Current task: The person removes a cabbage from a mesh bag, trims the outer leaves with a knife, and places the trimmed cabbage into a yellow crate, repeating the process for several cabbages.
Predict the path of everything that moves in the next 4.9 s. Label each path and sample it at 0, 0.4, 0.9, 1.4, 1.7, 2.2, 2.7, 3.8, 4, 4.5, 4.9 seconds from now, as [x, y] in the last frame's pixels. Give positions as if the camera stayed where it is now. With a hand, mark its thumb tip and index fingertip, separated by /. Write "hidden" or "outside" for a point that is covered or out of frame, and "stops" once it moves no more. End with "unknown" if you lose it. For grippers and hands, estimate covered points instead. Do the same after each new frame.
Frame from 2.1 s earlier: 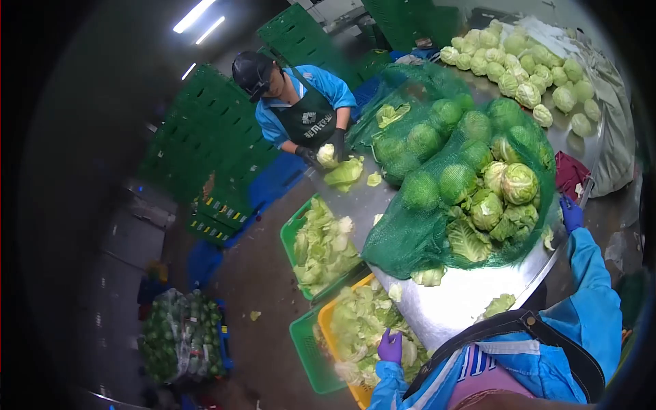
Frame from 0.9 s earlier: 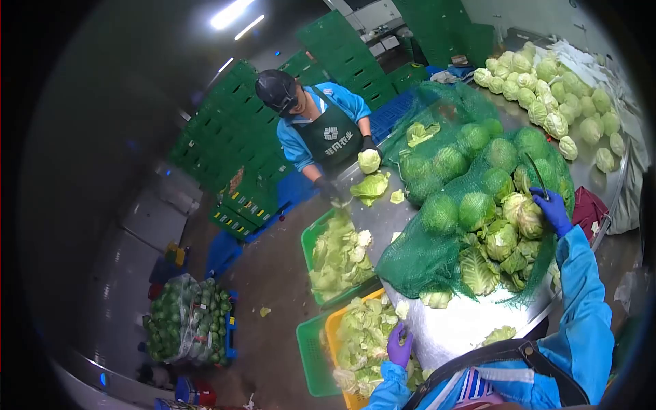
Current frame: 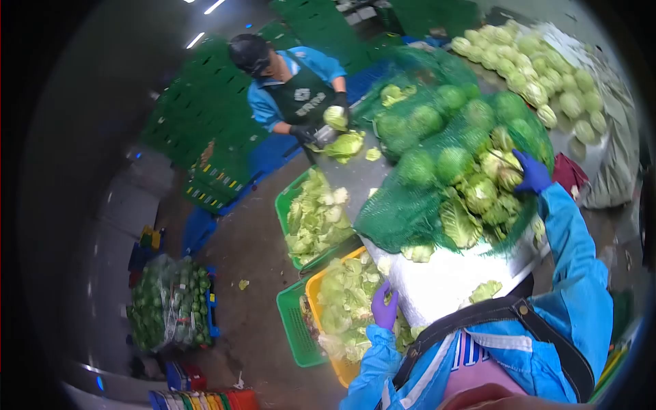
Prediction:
trimming knife: hidden hidden [438, 262] [435, 268] [434, 269] [441, 233] [421, 274] [433, 235] [426, 255] [419, 259] [424, 248]
pale cabbage: [509, 173] [504, 188] [424, 276] [432, 275] [431, 275] [432, 273] [420, 282] [422, 282] [423, 275] [427, 263] [424, 261]
left hand: [397, 294]/[388, 284] [397, 279]/[384, 265] [431, 279]/[403, 263] [443, 280]/[419, 263] [441, 278]/[423, 259] [447, 289]/[414, 261] [431, 296]/[398, 273] [430, 298]/[402, 272] [432, 289]/[400, 267] [441, 274]/[407, 255] [435, 269]/[401, 261]
right hand: [518, 188]/[515, 148] [508, 202]/[508, 161] [433, 269]/[434, 264] [454, 272]/[451, 266] [454, 267]/[454, 265] [450, 248]/[453, 243] [440, 276]/[431, 264] [442, 244]/[440, 233] [432, 260]/[427, 250] [437, 264]/[431, 246] [436, 257]/[429, 246]

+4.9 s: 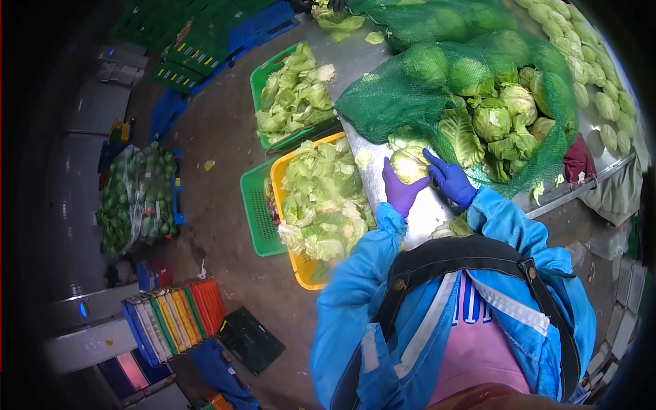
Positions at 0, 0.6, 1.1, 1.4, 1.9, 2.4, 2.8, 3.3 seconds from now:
trimming knife: [418, 154] [415, 144] [405, 163] [419, 159] [431, 145] [420, 148] [418, 158] [415, 142]
pale cabbage: [410, 167] [417, 172] [405, 171] [410, 167] [400, 176] [415, 167] [417, 166] [424, 170]
left hand: [423, 181]/[385, 160] [428, 194]/[393, 155] [423, 186]/[374, 155] [425, 188]/[389, 153] [398, 195]/[380, 161] [428, 184]/[392, 150] [431, 181]/[399, 149] [434, 185]/[401, 153]
right hand: [429, 168]/[424, 152] [430, 160]/[427, 145] [425, 176]/[425, 154] [430, 178]/[431, 155] [433, 169]/[434, 156] [430, 169]/[433, 149] [434, 170]/[432, 149] [435, 153]/[431, 143]

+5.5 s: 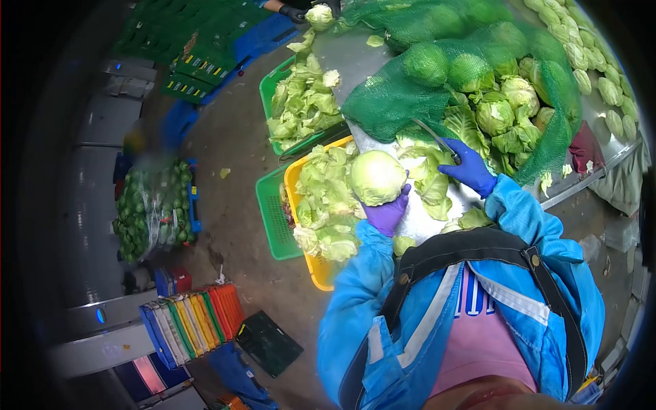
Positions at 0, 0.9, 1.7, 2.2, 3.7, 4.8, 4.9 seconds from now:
trimming knife: [434, 135] [605, 163] [506, 79] [483, 87] [423, 158] [425, 150] [426, 150]
pale cabbage: [377, 177] [593, 134] [613, 127] stops
light green cabbage: [495, 115] [495, 115] [494, 115] [456, 152] [416, 162] [417, 180] [411, 184]
bunch of cabbage leaf trimmings: [428, 172] [428, 172] [374, 224] hidden hidden hidden hidden
left hand: [393, 191]/[383, 168] [429, 186]/[431, 173] [378, 214]/[372, 193] [390, 178]/[376, 160] [425, 174]/[403, 147] [425, 204]/[398, 166] [417, 207]/[392, 169]
right hand: [442, 169]/[441, 137] [601, 147]/[592, 138] [504, 100]/[500, 95] [481, 121]/[480, 110] [447, 170]/[444, 162] [434, 160]/[434, 150] [438, 157]/[438, 148]

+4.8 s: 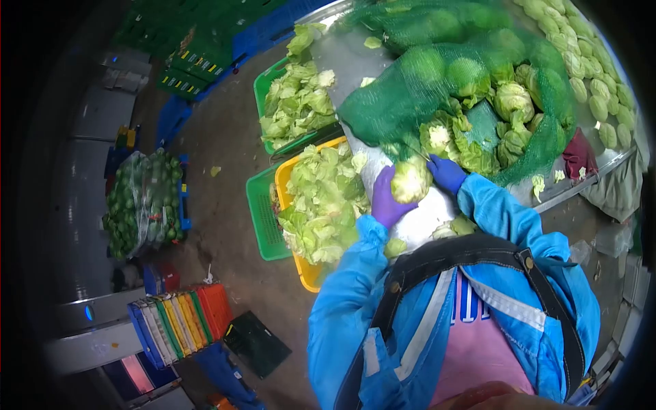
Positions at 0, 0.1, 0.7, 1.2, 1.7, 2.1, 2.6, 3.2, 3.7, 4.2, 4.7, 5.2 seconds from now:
trimming knife: [418, 153] [419, 152] [406, 158] [410, 160] [413, 154] [417, 151] [411, 163] [405, 168] [407, 160] [426, 140] [434, 153] [448, 142]
light green cabbage: [409, 182] [403, 186] [407, 177] [409, 172] [409, 182] [409, 182] [410, 172] [402, 178] [407, 170] [407, 180] [396, 179] [373, 188]
left hand: [417, 206]/[391, 168] [409, 209]/[385, 171] [424, 191]/[389, 160] [424, 184]/[389, 158] [418, 200]/[389, 166] [409, 197]/[387, 166] [425, 182]/[391, 158] [415, 186]/[384, 163] [418, 181]/[390, 159] [418, 196]/[391, 168] [403, 192]/[384, 171] [375, 203]/[352, 177]
right hand: [428, 163]/[427, 153] [432, 160]/[432, 151] [428, 173]/[424, 155] [426, 174]/[424, 152] [424, 159]/[419, 143] [423, 164]/[421, 147] [427, 178]/[426, 156] [426, 181]/[421, 156] [422, 171]/[421, 149] [423, 158]/[432, 139] [429, 170]/[434, 152] [447, 160]/[444, 152]

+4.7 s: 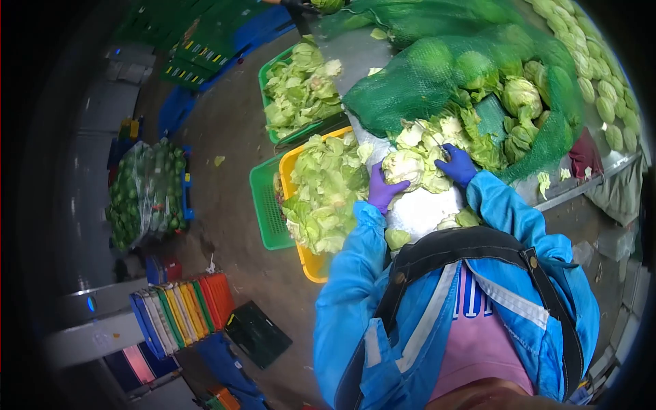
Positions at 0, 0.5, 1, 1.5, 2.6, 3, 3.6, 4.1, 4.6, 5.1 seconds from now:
trimming knife: [441, 145] [455, 135] [462, 128] [452, 131] [532, 88] [505, 112] [459, 151] [441, 165] [420, 170] [428, 155]
light green cabbage: [402, 170] [379, 179] [218, 203] [226, 210] hidden hidden hidden hidden hidden hidden
leafy green cabbage: [521, 141] [521, 141] [521, 141] [521, 141] [521, 141] [520, 148] [440, 185] [405, 175] [406, 175] [401, 188]
large green cabbage leaf: hidden hidden [416, 153] [416, 153] [416, 153] [347, 167] hidden hidden hidden hidden
left hand: [409, 184]/[390, 161] [381, 193]/[358, 166] [216, 218]/[214, 209] [228, 220]/[224, 220] [456, 201]/[467, 171] [365, 192]/[353, 178] [444, 191]/[424, 176] [412, 181]/[370, 151] [412, 179]/[392, 154] [408, 213]/[380, 172]
right hand: [436, 162]/[441, 144] [454, 152]/[452, 144] [462, 148]/[458, 141] [455, 153]/[453, 147] [527, 108]/[532, 105] [531, 148]/[540, 135] [455, 179]/[461, 159] [452, 174]/[453, 163] [437, 187]/[437, 178] [435, 174]/[436, 167]

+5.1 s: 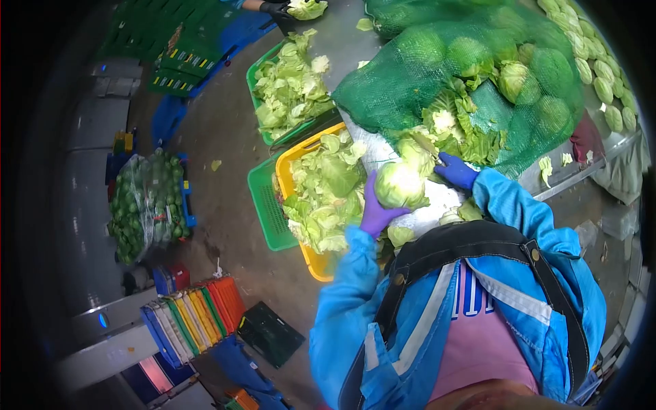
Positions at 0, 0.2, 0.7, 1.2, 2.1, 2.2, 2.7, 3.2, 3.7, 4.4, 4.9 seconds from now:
trimming knife: [425, 149] [420, 156] [410, 173] [403, 166] [411, 141] [408, 146] [414, 167] [410, 158] [409, 157] [409, 138] [408, 154]
leafy green cabbage: [400, 184] [396, 192] [403, 177] [400, 174] [404, 184] [413, 177] [415, 172] [413, 167] stops
left hand: [409, 211]/[377, 171] [405, 205]/[379, 189] [407, 187]/[382, 161] [411, 185]/[378, 161] [400, 204]/[382, 163] [393, 190]/[372, 160] [431, 185]/[387, 158] [431, 178]/[390, 156] [432, 182]/[392, 158] [421, 191]/[389, 157] [430, 178]/[387, 154]
right hand: [434, 168]/[434, 160] [433, 172]/[434, 165] [431, 185]/[424, 160] [423, 179]/[418, 154] [426, 169]/[425, 149] [423, 169]/[419, 149] [437, 180]/[432, 156] [431, 168]/[427, 151] [428, 161]/[422, 146] [427, 159]/[421, 144] [430, 169]/[425, 144]

